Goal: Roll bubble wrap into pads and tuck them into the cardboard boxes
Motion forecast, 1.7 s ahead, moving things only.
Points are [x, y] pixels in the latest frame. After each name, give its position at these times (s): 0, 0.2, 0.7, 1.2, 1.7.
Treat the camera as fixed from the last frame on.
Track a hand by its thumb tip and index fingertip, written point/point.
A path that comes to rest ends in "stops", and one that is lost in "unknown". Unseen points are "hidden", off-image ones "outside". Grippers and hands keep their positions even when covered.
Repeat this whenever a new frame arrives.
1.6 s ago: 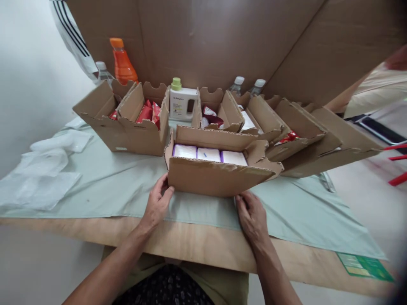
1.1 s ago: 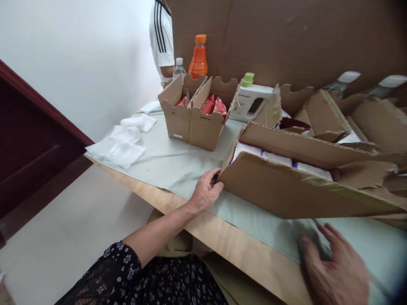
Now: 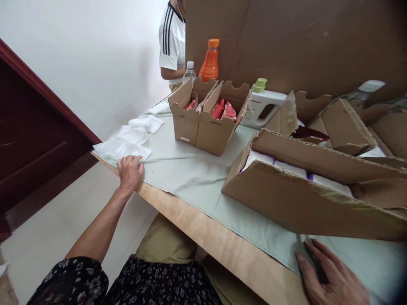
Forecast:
left hand: [141, 163]/[144, 160] [140, 161]/[141, 163] [137, 161]/[138, 160] [135, 161]/[137, 162] [132, 159]/[133, 159]

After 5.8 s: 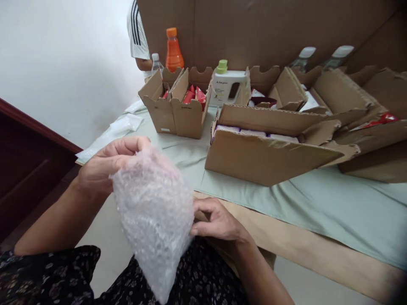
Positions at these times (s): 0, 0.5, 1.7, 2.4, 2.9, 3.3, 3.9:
bubble wrap sheet: [155, 216] [222, 199] [235, 201] [233, 202] [235, 204] [234, 204] [237, 212]
right hand: [193, 234]/[186, 219] [274, 205]/[273, 203] [289, 213]/[294, 206] [254, 223]/[261, 203] [251, 228]/[251, 210] [275, 219]/[282, 212] [283, 237]/[293, 226]

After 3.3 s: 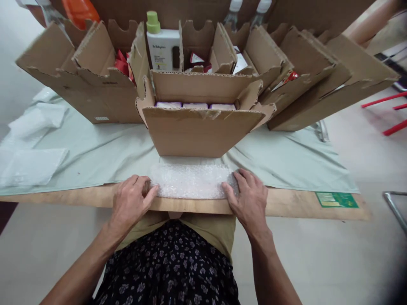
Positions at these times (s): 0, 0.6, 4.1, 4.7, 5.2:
cardboard box with purple-white packs: [198, 119] [198, 119] [206, 120] [183, 87] [144, 135]
bubble wrap sheet: [192, 180] [194, 189] [208, 109] [190, 80] [146, 125]
left hand: [155, 185]/[150, 182] [156, 190]/[154, 180] [175, 134]/[156, 107] [135, 136]/[91, 89] [121, 166]/[87, 142]
right hand: [226, 182]/[231, 174] [231, 197]/[237, 185] [227, 130]/[236, 114] [229, 123]/[252, 87] [178, 133]/[189, 107]

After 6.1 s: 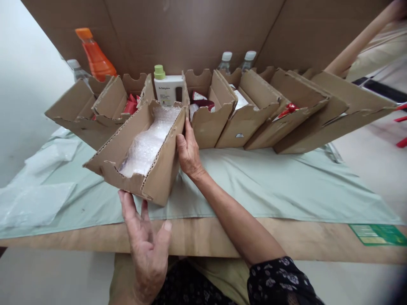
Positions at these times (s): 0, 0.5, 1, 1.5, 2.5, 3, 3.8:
cardboard box with purple-white packs: [146, 154] [155, 145] [164, 127] [169, 111] [153, 106] stops
bubble wrap sheet: [150, 142] [161, 134] [168, 113] [170, 95] [162, 89] stops
cardboard box with red snack bags: [123, 103] [123, 103] [123, 103] [123, 103] [123, 103] [123, 114] [194, 188]
left hand: [170, 217]/[126, 190] [186, 218]/[151, 189] [195, 182]/[166, 154] [193, 151]/[173, 128] [148, 164]/[145, 153] [114, 155]/[107, 150] unknown
right hand: [178, 135]/[183, 114] [188, 143]/[182, 138] [193, 143]/[186, 147] [193, 143]/[187, 147] [166, 156]/[166, 147] [133, 124]/[127, 121] [265, 192]/[264, 169]

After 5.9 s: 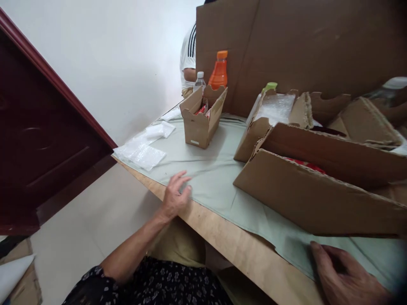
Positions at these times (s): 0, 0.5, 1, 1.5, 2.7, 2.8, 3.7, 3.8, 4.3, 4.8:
bubble wrap sheet: [144, 156] [145, 156] [150, 152] [194, 187] [212, 224] [216, 225] [232, 219] [230, 221] [226, 226] [227, 227]
left hand: [188, 185]/[190, 178] [138, 147]/[132, 141] [140, 147]/[139, 147] [185, 177]/[187, 177] [197, 191]/[198, 190] [198, 189]/[199, 188] [205, 220]/[212, 215] [204, 224]/[210, 219] [216, 223]/[225, 208] [199, 230]/[206, 212]

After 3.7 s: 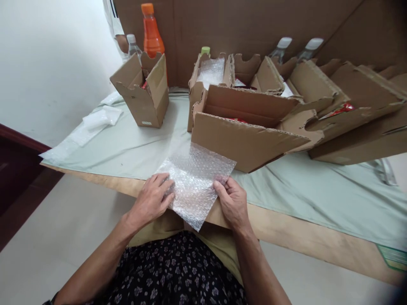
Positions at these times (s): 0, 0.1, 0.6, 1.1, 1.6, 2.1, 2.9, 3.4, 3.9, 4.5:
bubble wrap sheet: [194, 182] [193, 184] [191, 190] [191, 189] [188, 190] [190, 187] [196, 185] [193, 186] [194, 188] [190, 187]
left hand: [170, 192]/[176, 185] [168, 196]/[174, 189] [181, 191]/[186, 176] [167, 202]/[170, 185] [148, 198]/[162, 177] [160, 191]/[165, 179] [170, 174]/[168, 164] [169, 174]/[168, 170] [171, 174]/[165, 177] [167, 170]/[165, 163]
right hand: [214, 181]/[212, 181] [219, 182]/[218, 176] [190, 196]/[189, 180] [214, 225]/[204, 206] [218, 216]/[210, 205] [222, 202]/[218, 202] [218, 190]/[224, 184] [214, 190]/[216, 189] [221, 196]/[218, 193] [216, 195]/[218, 181]

